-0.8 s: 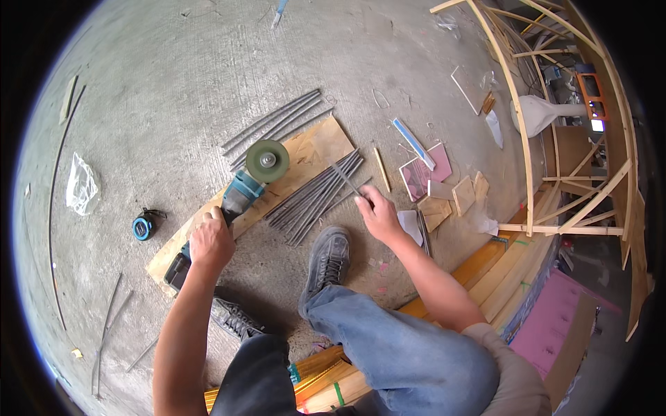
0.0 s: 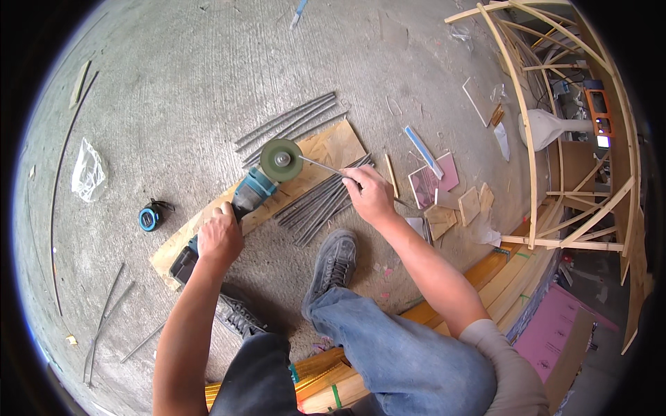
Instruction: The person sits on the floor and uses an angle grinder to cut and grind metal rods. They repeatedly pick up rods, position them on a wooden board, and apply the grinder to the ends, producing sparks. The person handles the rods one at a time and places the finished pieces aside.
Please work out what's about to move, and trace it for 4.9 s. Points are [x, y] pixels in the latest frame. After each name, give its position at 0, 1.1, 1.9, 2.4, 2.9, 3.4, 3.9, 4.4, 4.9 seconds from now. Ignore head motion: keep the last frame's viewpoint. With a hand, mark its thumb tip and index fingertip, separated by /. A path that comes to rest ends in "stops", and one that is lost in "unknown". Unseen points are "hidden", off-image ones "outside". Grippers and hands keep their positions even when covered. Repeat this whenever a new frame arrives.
teal angle grinder: [248, 194] [250, 194] [251, 194] [243, 193] [236, 193] stops
single short metal rod: [330, 170] [324, 178] [326, 171] [324, 173] [338, 192] [430, 234] [423, 264] hidden hidden
right hand: [347, 179]/[345, 172] [344, 186]/[342, 180] [346, 182]/[341, 175] [344, 183]/[341, 178] [352, 210]/[350, 206] [424, 241]/[429, 238] [386, 233]/[393, 225] [423, 262]/[426, 258] [422, 263]/[427, 258]

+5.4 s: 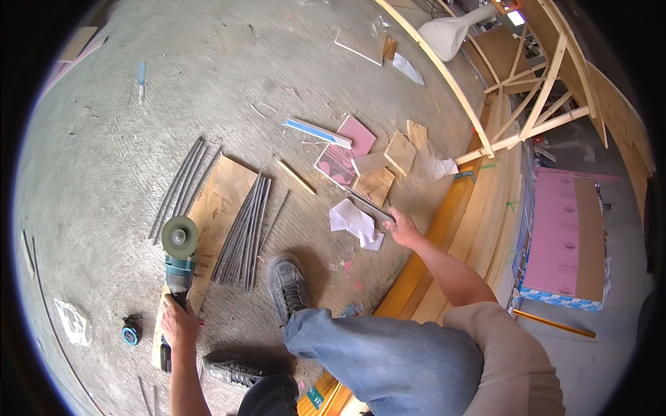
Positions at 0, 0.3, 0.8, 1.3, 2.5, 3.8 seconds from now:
small bunch of metal rods: [370, 205] [359, 159] [318, 97] stops
large bunch of metal rods: [245, 235] [245, 235] [245, 235] [248, 238] [281, 243] [319, 255]
right hand: [388, 222]/[388, 215] [358, 150]/[357, 139] [266, 230]/[246, 225] [271, 240]/[244, 221] [276, 240]/[278, 238] [210, 174]/[185, 155]

